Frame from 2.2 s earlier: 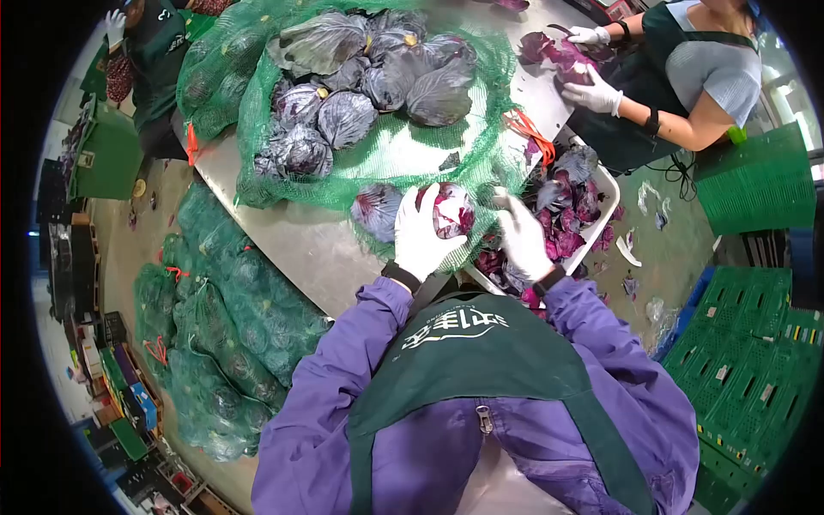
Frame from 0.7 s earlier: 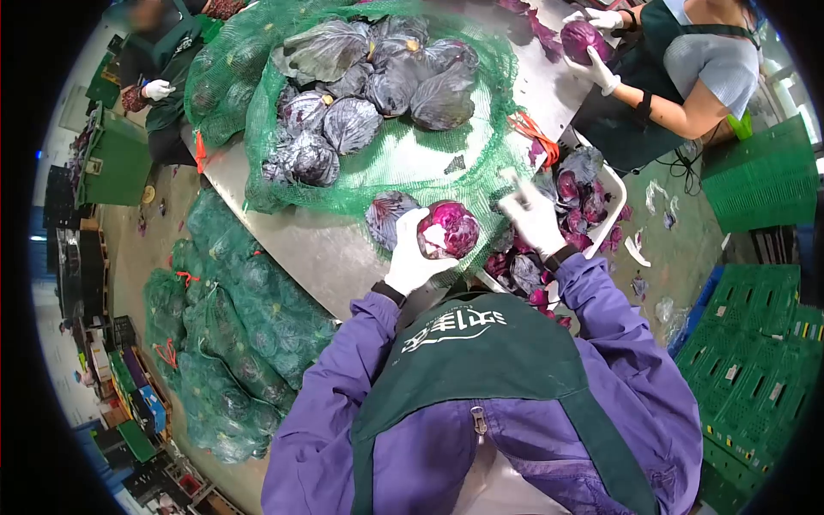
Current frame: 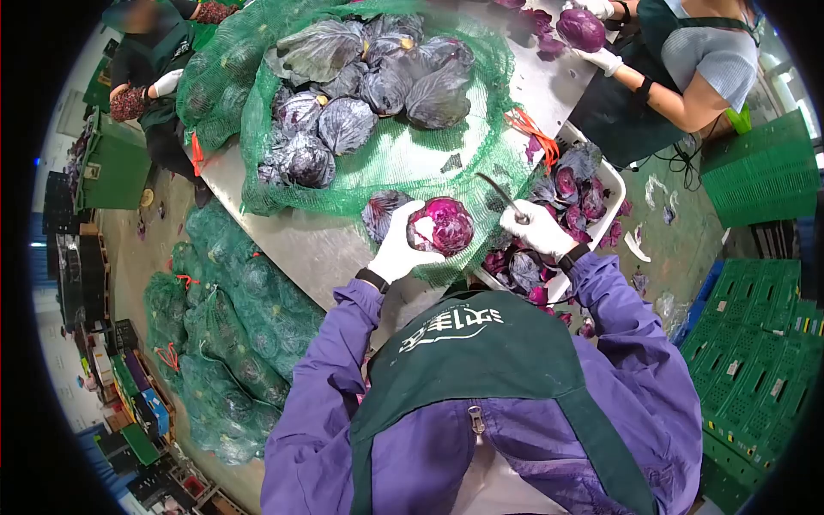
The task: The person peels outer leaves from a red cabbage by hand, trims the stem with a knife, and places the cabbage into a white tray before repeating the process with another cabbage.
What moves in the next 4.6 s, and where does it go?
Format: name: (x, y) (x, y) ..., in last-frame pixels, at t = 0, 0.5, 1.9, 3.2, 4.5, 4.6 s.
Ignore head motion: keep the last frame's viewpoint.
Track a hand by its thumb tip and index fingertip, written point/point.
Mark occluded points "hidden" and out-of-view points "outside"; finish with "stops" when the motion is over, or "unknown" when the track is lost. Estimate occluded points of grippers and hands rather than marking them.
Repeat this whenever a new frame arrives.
red cabbage: (440, 228) (441, 226) (430, 246) (434, 242) (431, 249) (420, 256)
curved knife: (505, 198) (530, 224) (461, 225) (449, 220) hidden hidden
left hand: (443, 263)/(421, 204) (442, 260)/(421, 202) (436, 278)/(407, 222) (447, 262)/(417, 209) (445, 258)/(407, 226) (431, 266)/(392, 237)
right hand: (498, 222)/(501, 221) (518, 234)/(522, 230) (459, 252)/(459, 236) (452, 237)/(460, 205) (491, 201)/(494, 197) (540, 190)/(549, 186)

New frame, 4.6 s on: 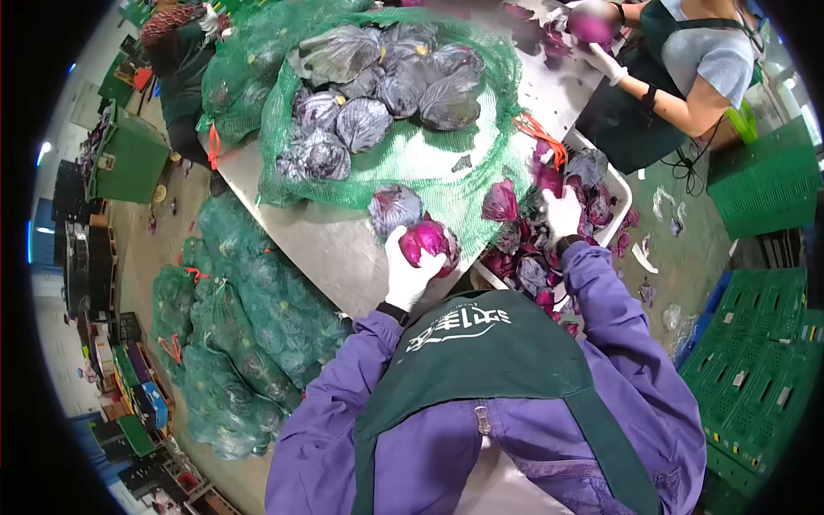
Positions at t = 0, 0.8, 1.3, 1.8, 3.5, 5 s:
red cabbage: (429, 248) (419, 247) (424, 237) (434, 241) (448, 218) hidden
red cabbage: (451, 100) (451, 100) (451, 100) (451, 100) (451, 100) (425, 195)
curved knife: hidden hidden hidden (486, 201) (490, 188) (461, 177)
left hand: (440, 258)/(403, 230) (422, 254)/(391, 228) (403, 226)/(419, 223) (393, 219)/(430, 219) (417, 204)/(435, 203) (415, 201)/(395, 182)
right hand: (547, 190)/(555, 187) (532, 204)/(538, 198) (526, 206)/(529, 198) (475, 227)/(461, 215) (494, 204)/(488, 195) (450, 205)/(461, 176)

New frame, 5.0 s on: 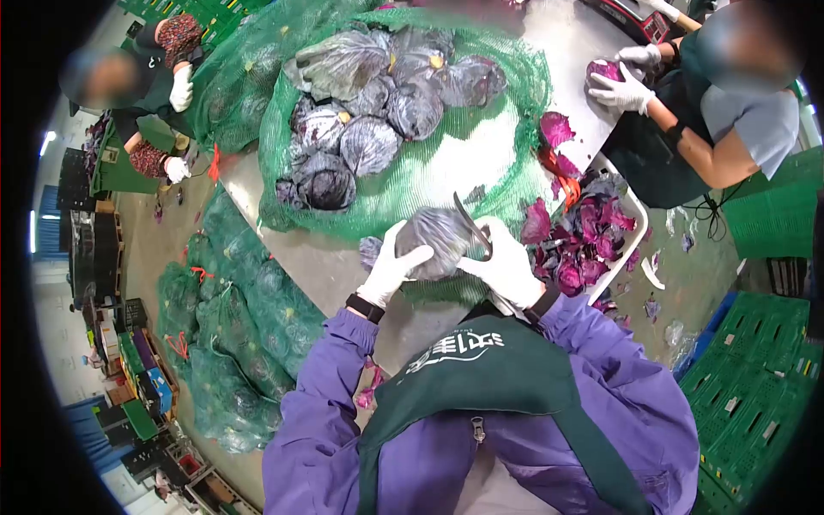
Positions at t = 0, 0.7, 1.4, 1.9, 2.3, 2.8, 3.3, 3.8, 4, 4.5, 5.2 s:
red cabbage: (434, 242) (452, 284) (464, 285) (450, 280) (446, 263) (456, 267) (454, 254) (438, 271) (444, 276) (427, 276) (418, 265)
curved knife: (474, 227) (559, 314) (490, 275) (485, 265) (476, 248) (465, 227) (454, 206) (459, 232) (461, 243) (466, 273) (475, 252)
left hand: (424, 247)/(403, 219) (464, 315)/(434, 268) (476, 311)/(438, 260) (459, 306)/(414, 250) (454, 278)/(428, 253) (465, 282)/(458, 258) (461, 274)/(454, 248) (447, 290)/(417, 257) (453, 303)/(430, 258) (434, 289)/(405, 255) (419, 259)/(391, 242)
right hand: (461, 259)/(474, 224) (556, 276)/(554, 285) (494, 293)/(499, 292) (486, 280)/(484, 269) (550, 260)/(546, 251) (471, 256)/(471, 230) (466, 224)/(472, 225) (532, 244)/(538, 248) (497, 254)/(513, 223) (458, 289)/(449, 266) (480, 261)/(478, 240)

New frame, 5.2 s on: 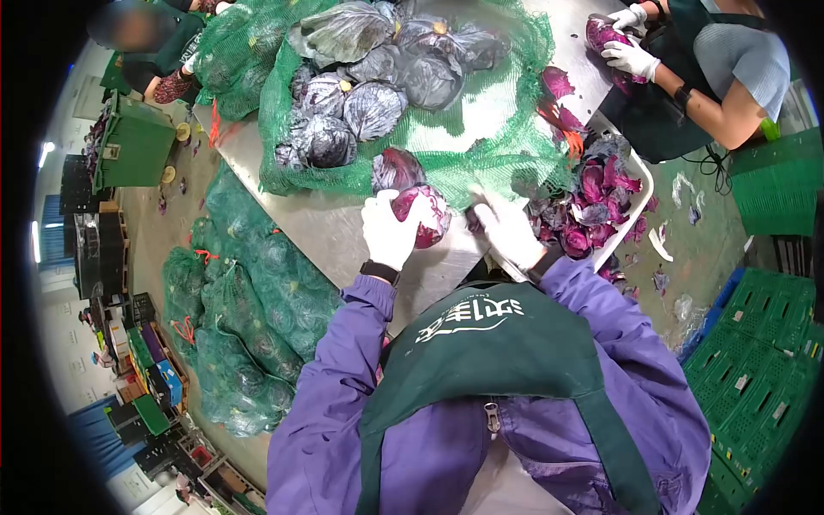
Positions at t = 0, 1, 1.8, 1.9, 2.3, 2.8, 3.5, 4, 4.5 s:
red cabbage: (420, 216) (422, 224) (440, 216) (438, 217) (404, 235) (421, 233) (416, 228) (418, 226) (401, 235)
curved knife: (478, 198) hidden (455, 183) (454, 185) (447, 192) (438, 202) (443, 217) (475, 232) (428, 203)
left hand: (421, 209)/(392, 194) (421, 223)/(393, 206) (446, 212)/(421, 191) (446, 213)/(422, 191) (389, 241)/(375, 224) (427, 239)/(405, 206) (415, 216)/(402, 197) (405, 216)/(399, 199) (384, 239)/(376, 214)
right hand: (483, 206)/(480, 187) (462, 212)/(461, 182) (462, 211)/(458, 197) (463, 209)/(460, 195) (468, 199)/(475, 198) (436, 225)/(434, 201) (444, 238)/(440, 222) (474, 248)/(468, 229) (436, 225)/(423, 211)

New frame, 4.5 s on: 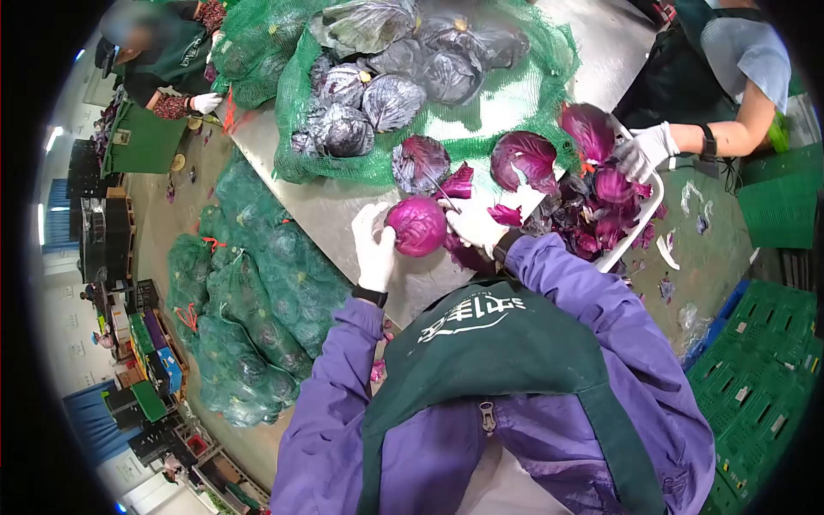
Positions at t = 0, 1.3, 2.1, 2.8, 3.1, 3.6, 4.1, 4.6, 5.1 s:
red cabbage: (416, 225) (452, 220) (460, 200) (456, 234) (461, 234) (464, 233) stops
curved knife: (444, 196) (489, 220) (530, 187) (565, 159) (495, 222) (500, 233) (482, 225) (483, 214) (492, 220)
left hand: (399, 229)/(392, 204) (465, 253)/(423, 202) (475, 220)/(443, 177) (470, 267)/(436, 211) (468, 260)/(444, 204) (471, 255)/(455, 204) (473, 256)/(462, 205) (473, 249)/(457, 201) (473, 244)/(455, 201)
right hand: (451, 217)/(438, 203) (482, 233)/(479, 210) (479, 201)/(484, 183) (558, 178)/(583, 160) (490, 241)/(484, 208) (496, 255)/(491, 238) (489, 247)/(487, 230) (489, 242)/(488, 215) (489, 238)/(487, 220)

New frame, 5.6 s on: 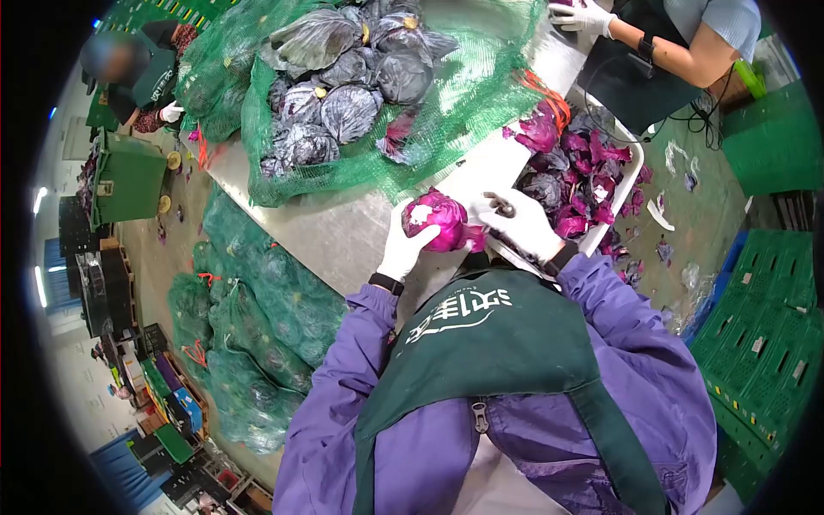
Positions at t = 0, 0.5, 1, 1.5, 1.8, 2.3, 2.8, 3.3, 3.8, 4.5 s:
red cabbage: (434, 221) (437, 226) (427, 217) (430, 210) (432, 205) (413, 206) (409, 233) (465, 178) (491, 14) outside
curved knife: (498, 203) (469, 210) (504, 201) (501, 192) (445, 201) (480, 175) (492, 181) (506, 189) (508, 59) (499, 84)
left hand: (438, 230)/(412, 200) (441, 240)/(413, 201) (412, 219)/(403, 193) (418, 207)/(400, 190) (421, 201)/(402, 192) (418, 208)/(383, 191) (370, 212)/(415, 205) (420, 187)/(436, 183) (345, 160)/(347, 155) (433, 184)/(420, 180)
right hand: (487, 217)/(490, 194) (465, 232)/(458, 196) (495, 213)/(492, 190) (491, 205)/(487, 187) (449, 222)/(458, 186) (477, 206)/(481, 190) (554, 164)/(565, 149) (498, 161)/(485, 172) (529, 24)/(516, 31) (489, 100)/(478, 88)

